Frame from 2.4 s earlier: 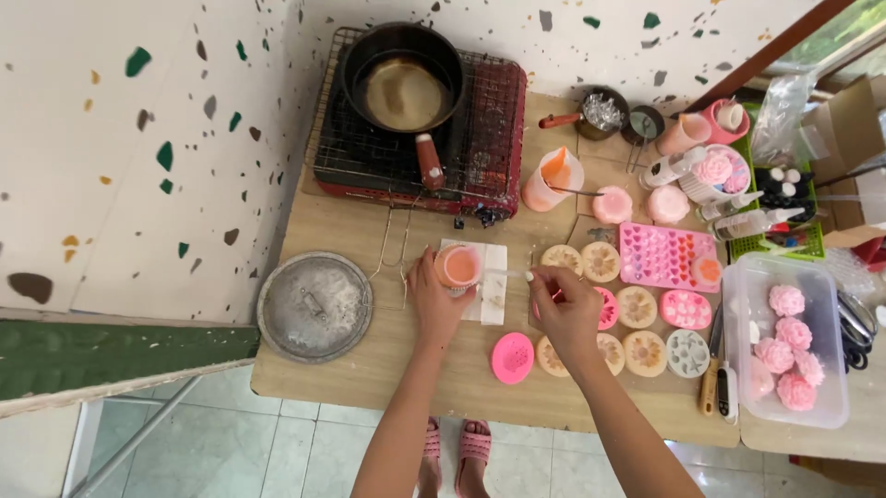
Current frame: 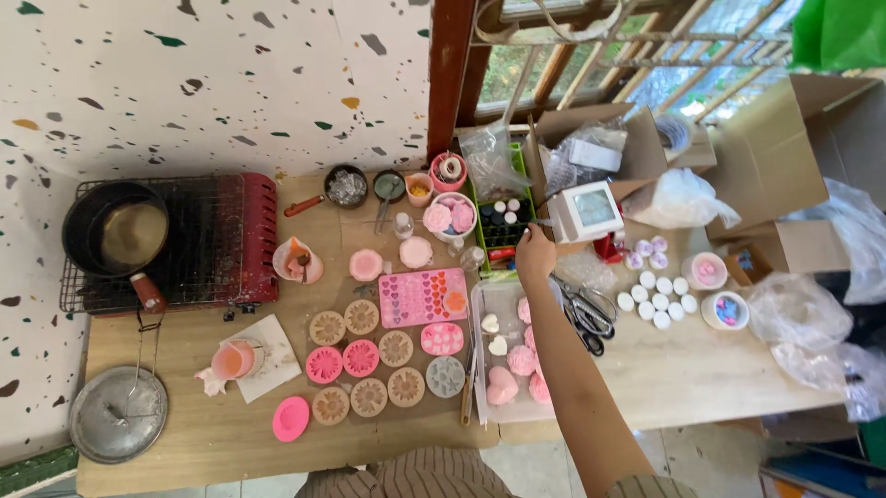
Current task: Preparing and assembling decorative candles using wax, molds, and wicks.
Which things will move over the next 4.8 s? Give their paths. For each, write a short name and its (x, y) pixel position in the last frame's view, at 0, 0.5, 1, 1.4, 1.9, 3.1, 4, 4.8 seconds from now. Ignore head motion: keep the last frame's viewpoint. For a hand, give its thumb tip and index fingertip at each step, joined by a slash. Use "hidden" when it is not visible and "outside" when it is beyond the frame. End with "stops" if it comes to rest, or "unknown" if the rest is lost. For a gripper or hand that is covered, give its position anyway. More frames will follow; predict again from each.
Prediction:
small red dye bottle: hidden hidden (470, 288) (375, 325) (266, 374) (122, 465) (114, 472) (125, 439)
black bottle cap: hidden hidden hidden (384, 323) (264, 375) (117, 472) (93, 488) (106, 453)
crumpled stained tissue: (209, 380) (209, 380) (209, 380) (209, 380) (200, 400) (131, 451) (133, 463) (146, 429)
right hand: (526, 233)/(530, 226) (524, 240)/(534, 245) (493, 279)/(496, 288) (397, 311)/(400, 318) (287, 367)/(291, 364) (154, 458)/(154, 448) (130, 474)/(138, 459) (137, 450)/(135, 417)

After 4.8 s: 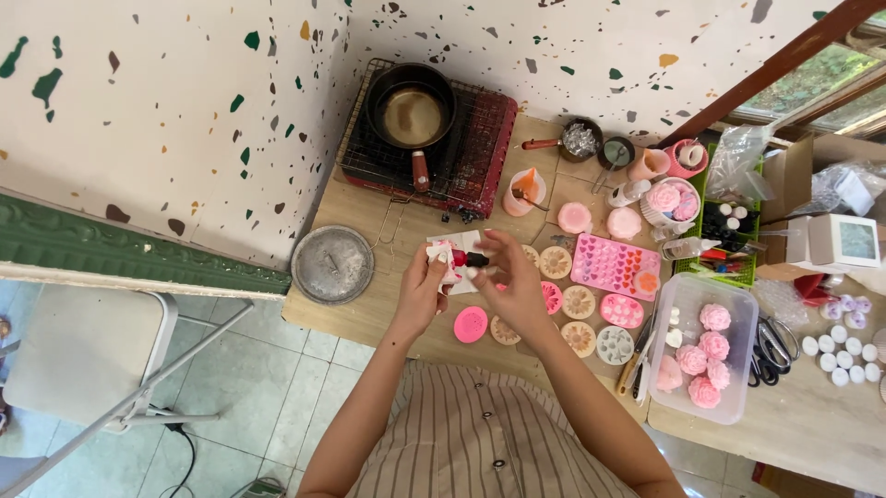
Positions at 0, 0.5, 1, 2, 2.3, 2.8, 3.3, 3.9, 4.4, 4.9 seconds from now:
small red dye bottle: (455, 259) (435, 252) (439, 245) (439, 247) (439, 248) (431, 251) (436, 256) (408, 272) (413, 271) (361, 304)
black bottle cap: (476, 260) (491, 259) (547, 292) (563, 300) (563, 301) (519, 295) (470, 282) (467, 263) stops
crumpled stained tissue: (443, 260) (423, 251) (432, 244) (433, 247) (433, 248) (421, 248) (425, 255) (402, 276) (408, 274) (356, 311)
metal spoon: (529, 201) (529, 201) (529, 201) (529, 201) (529, 201) (529, 201) (529, 201) (529, 201) (529, 201) (565, 203)
left hand: (440, 257)/(451, 253) (426, 248)/(432, 251) (438, 247)/(427, 241) (441, 250)/(428, 248) (441, 252)/(427, 249) (425, 246)/(425, 251) (425, 250)/(431, 256) (399, 270)/(411, 277) (404, 269)/(419, 273) (358, 303)/(366, 308)
right hand: (474, 271)/(479, 244) (495, 268)/(492, 252) (544, 297)/(551, 280) (559, 304)/(569, 291) (560, 305)/(570, 293) (518, 301)/(521, 290) (476, 289)/(475, 270) (649, 390)/(646, 393) (548, 227)/(573, 208) (603, 209)/(597, 204)

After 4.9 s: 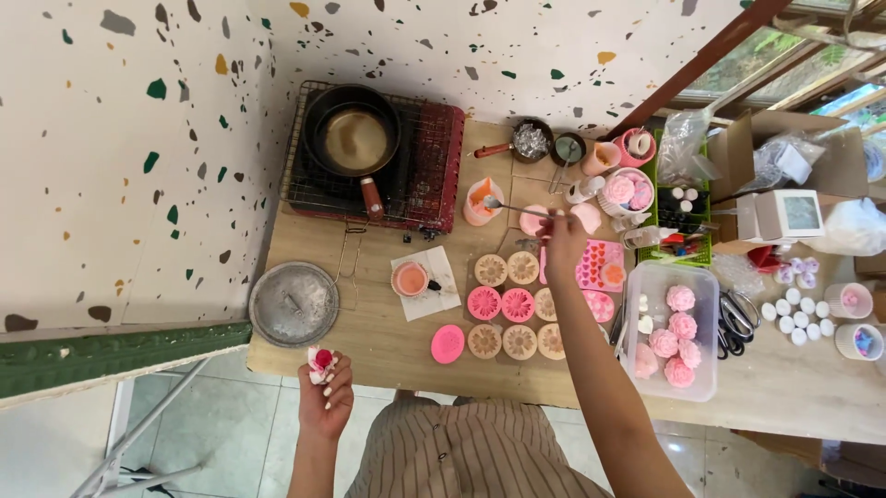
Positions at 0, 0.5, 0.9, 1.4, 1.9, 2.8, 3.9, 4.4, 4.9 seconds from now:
small red dye bottle: (323, 360) (330, 358) (328, 366) (324, 375) (324, 372) (332, 364) (335, 354) (338, 351) (347, 338)
crumpled stained tissue: (318, 368) (325, 364) (323, 371) (319, 382) (320, 379) (327, 371) (329, 359) (333, 358) (340, 347)
metal spoon: (518, 209) (525, 224) (508, 224) (404, 273) (405, 269) (405, 275) (420, 282) (409, 275) (410, 279)
left hand: (319, 359)/(329, 363) (324, 355)/(335, 360) (322, 364)/(334, 368) (316, 374)/(329, 377) (318, 370)/(330, 374) (324, 363)/(337, 366) (327, 353)/(339, 356) (331, 351)/(341, 354) (336, 341)/(351, 342)
right hand: (555, 214)/(548, 210) (547, 228)/(538, 227) (536, 225)/(525, 224) (412, 281)/(407, 273) (411, 272)/(409, 267) (408, 279)/(404, 275) (444, 293)/(435, 285) (414, 290)/(409, 285) (418, 287)/(411, 283)

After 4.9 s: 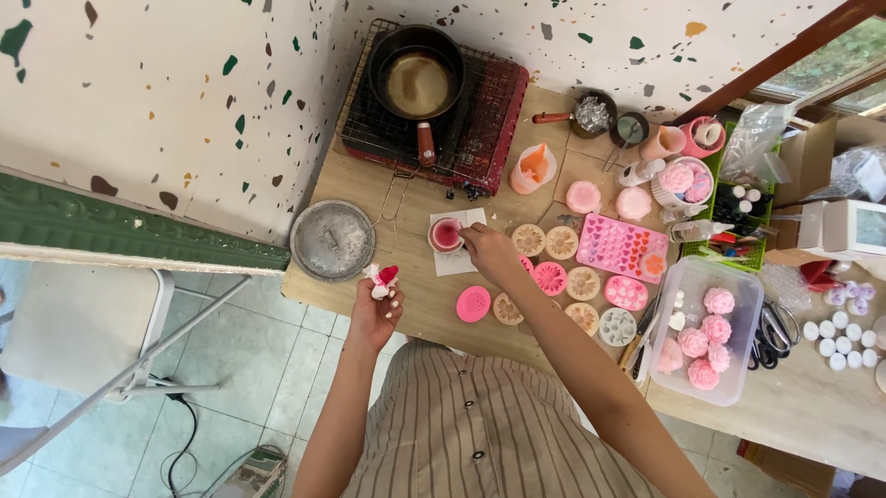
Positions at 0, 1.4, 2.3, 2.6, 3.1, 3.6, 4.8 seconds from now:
small red dye bottle: (386, 275) (436, 226) (438, 228) (418, 223) (405, 263) (400, 267) (390, 272)
crumpled stained tissue: (378, 282) (427, 223) (428, 225) (407, 223) (396, 268) (390, 271) (380, 277)
metal spoon: (458, 232) (487, 244) (489, 245) (484, 239) (457, 231) (454, 230) hidden
left hand: (375, 276)/(389, 280) (432, 223)/(425, 223) (433, 223)/(427, 225) (409, 222)/(411, 223) (392, 266)/(407, 267) (386, 268)/(405, 267) (378, 275)/(394, 277)
right hand: (466, 240)/(459, 235) (528, 253)/(517, 249) (532, 253)/(521, 249) (514, 249)/(507, 243) (463, 237)/(458, 231) (459, 235)/(457, 232) (583, 221)/(574, 216)

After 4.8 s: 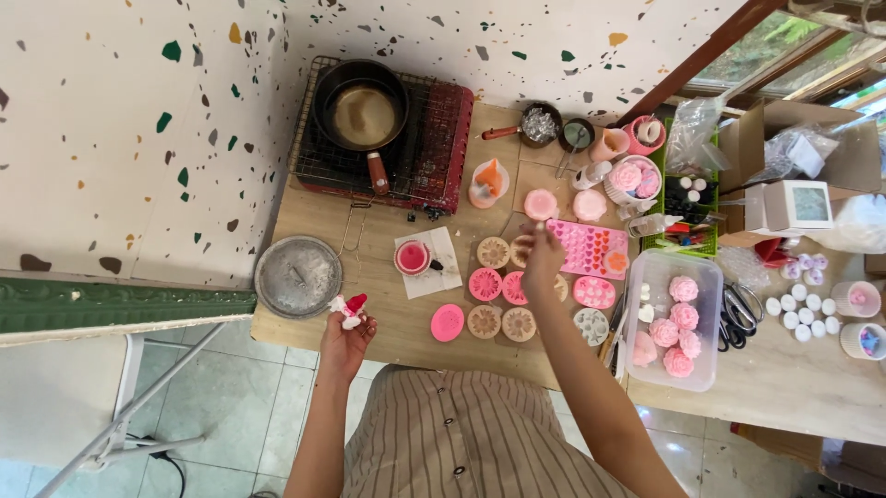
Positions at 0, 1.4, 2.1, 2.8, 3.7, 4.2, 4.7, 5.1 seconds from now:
small red dye bottle: (354, 304) (403, 266) (413, 272) (441, 278) (702, 230) hidden hidden hidden
black bottle cap: (436, 266) (454, 250) (434, 270) (462, 280) (725, 237) hidden hidden hidden
crumpled stained tissue: (345, 311) (389, 271) (403, 276) (425, 282) (578, 279) (522, 284) (570, 285) (558, 326)
left hand: (342, 310)/(360, 309) (382, 269)/(396, 264) (399, 272)/(409, 262) (425, 280)/(430, 268) (580, 281)/(575, 272) (519, 285)/(519, 278) (552, 290)/(557, 279) (555, 339)/(561, 327)
right hand: (534, 225)/(526, 221) (461, 264)/(459, 245) (445, 283)/(439, 262) (482, 315)/(467, 274) (716, 241)/(721, 236) (704, 210)/(713, 216) (584, 311)/(591, 284) (559, 337)/(558, 332)

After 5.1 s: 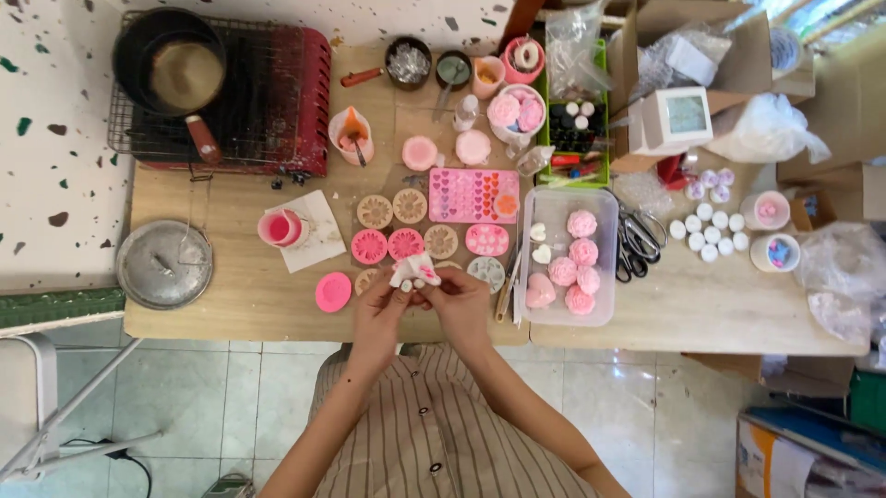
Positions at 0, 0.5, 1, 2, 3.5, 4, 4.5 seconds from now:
crumpled stained tissue: (414, 271) (328, 304) (268, 282) (261, 241) stops
translucent plastic stirrer: (511, 279) (511, 279) (526, 271) (322, 215) (316, 218) (323, 235) (434, 213)
left hand: (406, 285)/(416, 271) (333, 315)/(336, 309) (268, 287)/(262, 287) (264, 252)/(252, 244) stops
right hand: (419, 282)/(419, 277) (475, 309)/(475, 306) (500, 300)/(502, 304) (310, 210)/(318, 211) (301, 217)/(309, 213) (330, 239)/(331, 229) (451, 211)/(448, 215)

